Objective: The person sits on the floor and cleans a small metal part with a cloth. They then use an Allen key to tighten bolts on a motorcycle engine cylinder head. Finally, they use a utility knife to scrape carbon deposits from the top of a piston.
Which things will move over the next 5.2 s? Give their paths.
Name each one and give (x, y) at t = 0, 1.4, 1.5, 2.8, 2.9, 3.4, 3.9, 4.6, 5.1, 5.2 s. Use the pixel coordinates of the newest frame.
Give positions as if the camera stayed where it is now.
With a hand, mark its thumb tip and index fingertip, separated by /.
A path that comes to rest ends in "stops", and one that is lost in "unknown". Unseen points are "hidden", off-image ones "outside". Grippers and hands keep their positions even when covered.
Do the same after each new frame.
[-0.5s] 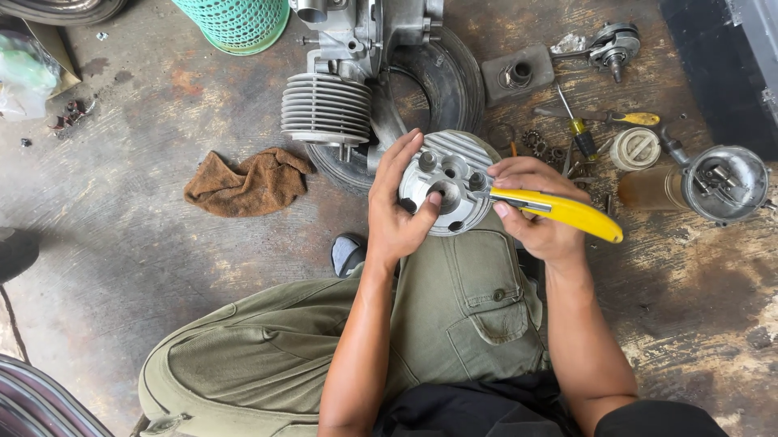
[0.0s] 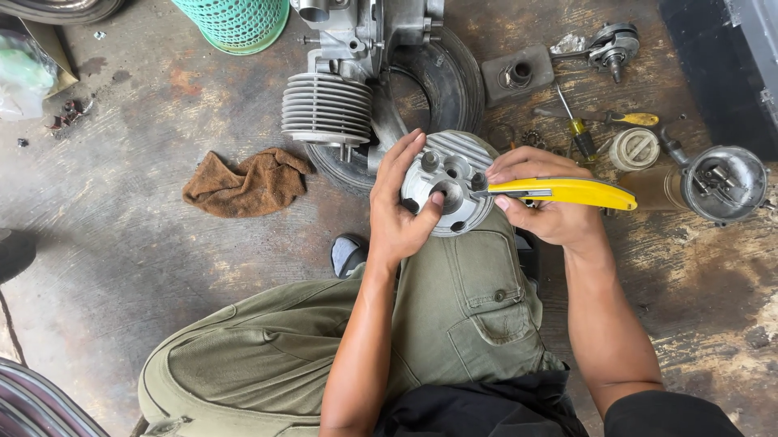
yellow utility knife: (557, 191) (558, 189) (558, 190) (560, 195) (558, 189) (571, 186) (556, 205) (560, 210) (541, 161) (543, 155)
right hand: (495, 199)/(498, 183) (498, 201)/(502, 185) (497, 200)/(500, 186) (498, 200)/(499, 185) (497, 200)/(499, 185) (513, 196)/(516, 179) (510, 186)/(512, 157) (515, 190)/(511, 164) (494, 191)/(495, 172) (497, 191)/(496, 173)

